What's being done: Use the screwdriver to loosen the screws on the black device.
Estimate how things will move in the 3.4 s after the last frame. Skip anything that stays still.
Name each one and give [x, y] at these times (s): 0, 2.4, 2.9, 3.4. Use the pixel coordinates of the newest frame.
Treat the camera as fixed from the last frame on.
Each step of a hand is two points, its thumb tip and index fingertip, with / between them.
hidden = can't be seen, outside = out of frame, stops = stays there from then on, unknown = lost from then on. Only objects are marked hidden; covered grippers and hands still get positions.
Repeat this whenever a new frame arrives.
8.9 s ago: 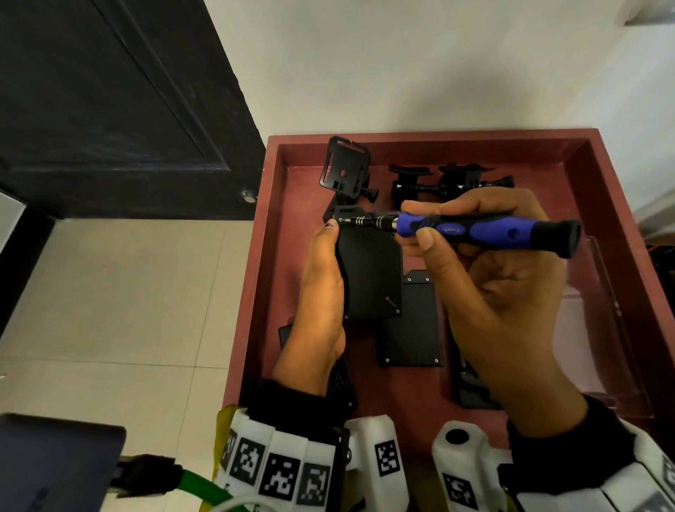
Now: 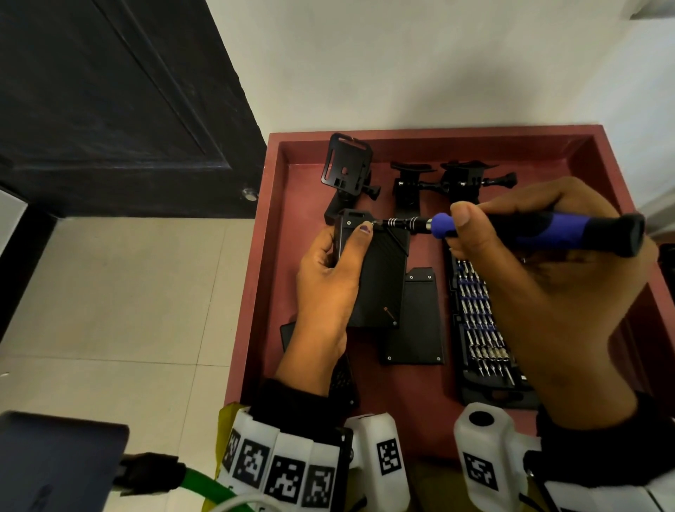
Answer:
blue and black screwdriver: hidden [496, 224] [491, 217] [486, 211]

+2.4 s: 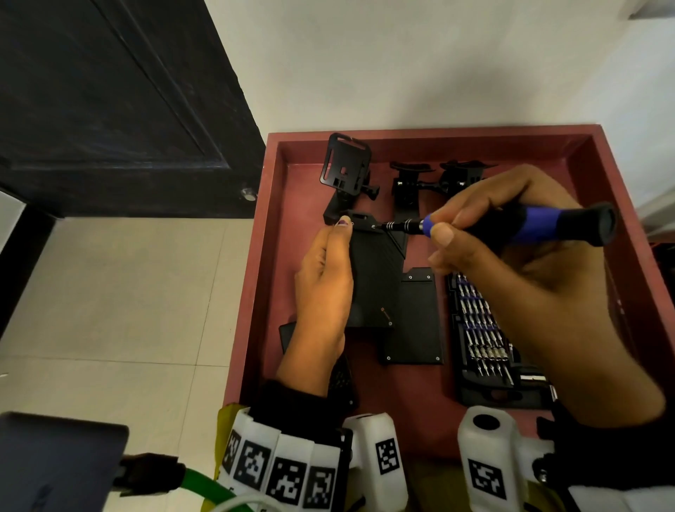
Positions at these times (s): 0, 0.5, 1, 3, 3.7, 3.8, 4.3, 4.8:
blue and black screwdriver: [496, 225] [490, 217] [485, 211] hidden hidden hidden hidden [505, 229]

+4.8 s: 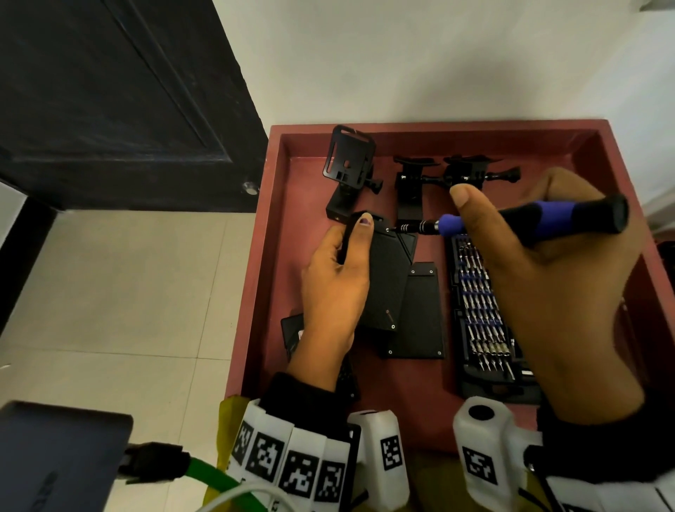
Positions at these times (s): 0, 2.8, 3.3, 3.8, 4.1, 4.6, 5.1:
blue and black screwdriver: [512, 222] [599, 216] [466, 248] [556, 222] [540, 228] [493, 241] [493, 241]
black box-shaped device: [382, 272] [378, 266] [384, 251] [355, 250] [351, 249] stops
left hand: [365, 214]/[378, 247] [348, 204]/[378, 219] [343, 194]/[375, 219] [329, 214]/[372, 209] [299, 203]/[364, 199] [293, 203]/[366, 201] [292, 203]/[365, 202]
right hand: [443, 191]/[469, 216] [578, 152]/[551, 195] [405, 248]/[448, 267] [562, 165]/[518, 203] [495, 234]/[493, 239] [444, 254]/[453, 248] [442, 255]/[450, 250]

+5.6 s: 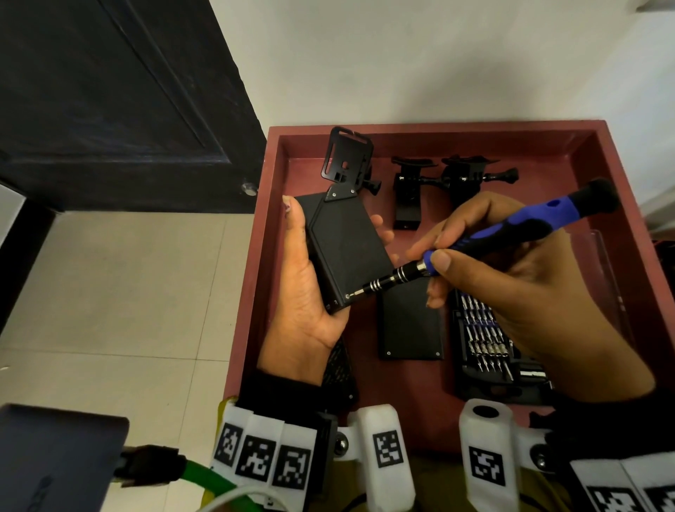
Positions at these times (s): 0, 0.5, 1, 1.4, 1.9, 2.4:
blue and black screwdriver: [487, 241] [484, 233] [469, 228] [471, 220] [465, 225] [471, 218]
left hand: [287, 203]/[362, 203] [314, 212]/[376, 218] [305, 198]/[355, 216] [319, 206]/[366, 215] [307, 195]/[352, 218] [316, 206]/[358, 216]
right hand: [420, 258]/[444, 245] [402, 231]/[446, 235] [408, 274]/[422, 240] [409, 220]/[442, 215] [414, 268]/[418, 244] [394, 236]/[460, 168]

